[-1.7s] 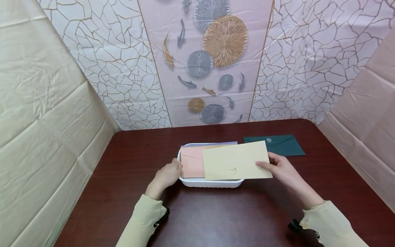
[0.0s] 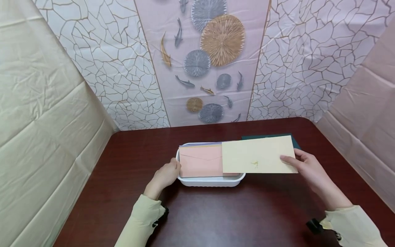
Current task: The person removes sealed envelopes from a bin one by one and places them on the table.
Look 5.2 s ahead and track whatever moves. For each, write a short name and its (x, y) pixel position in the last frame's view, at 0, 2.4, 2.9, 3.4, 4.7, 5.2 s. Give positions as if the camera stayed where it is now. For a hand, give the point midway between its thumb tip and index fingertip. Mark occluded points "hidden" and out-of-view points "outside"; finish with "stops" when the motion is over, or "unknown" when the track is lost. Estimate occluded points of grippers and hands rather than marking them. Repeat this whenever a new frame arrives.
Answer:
cream envelope: (259, 156) hidden hidden (281, 168) stops

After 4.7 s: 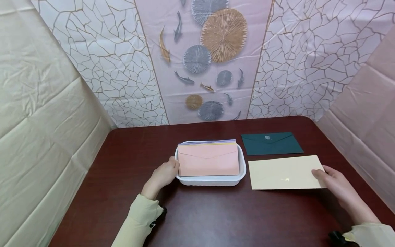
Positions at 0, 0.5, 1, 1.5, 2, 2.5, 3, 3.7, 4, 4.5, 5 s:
cream envelope: (286, 173) (284, 171) (286, 173) (285, 173) (283, 173) (282, 175) (291, 181) stops
right hand: (315, 168) (319, 166) (318, 169) (317, 170) (317, 169) (316, 169) (316, 167) (290, 140) (265, 133) (234, 144) (231, 148)

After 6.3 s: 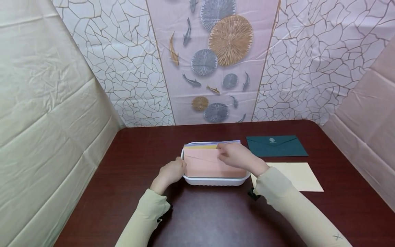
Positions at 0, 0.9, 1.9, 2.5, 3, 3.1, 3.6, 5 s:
pink envelope: (215, 163) (215, 163) (216, 163) (214, 161) (215, 161) (216, 162) (227, 162) (232, 164)
right hand: (221, 153) (227, 156) (237, 158) (233, 151) (232, 151) (233, 151) (247, 150) (257, 149)

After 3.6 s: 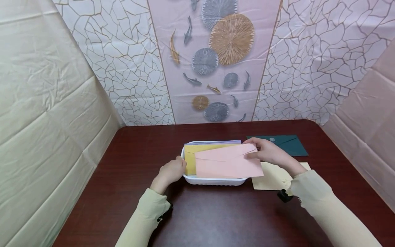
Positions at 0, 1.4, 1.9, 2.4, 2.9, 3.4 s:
right hand: (247, 150) (258, 149) (261, 153) (258, 156) (257, 156) (261, 155)

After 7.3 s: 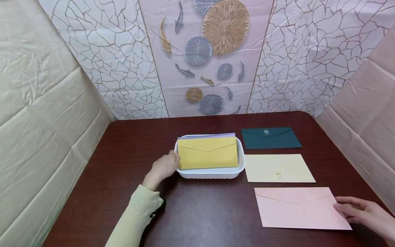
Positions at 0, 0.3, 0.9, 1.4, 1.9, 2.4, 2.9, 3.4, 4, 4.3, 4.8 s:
left hand: (180, 157) (180, 157) (180, 157) (180, 156) (180, 156) (179, 156) (179, 156) (180, 156) (179, 156) (179, 155) (183, 143)
right hand: (338, 200) (336, 201) (335, 201) (336, 198) (330, 191) (300, 169) (246, 145) (239, 143) stops

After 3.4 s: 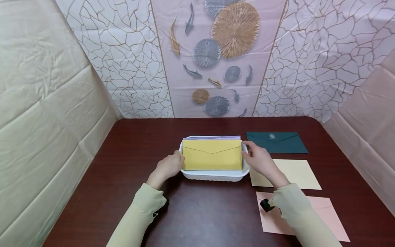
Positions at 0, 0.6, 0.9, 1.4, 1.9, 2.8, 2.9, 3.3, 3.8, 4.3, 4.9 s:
left hand: (185, 157) (184, 156) (185, 155) (189, 144) (198, 144) (199, 144) (199, 145) (200, 144) (203, 147) (199, 149) (197, 152)

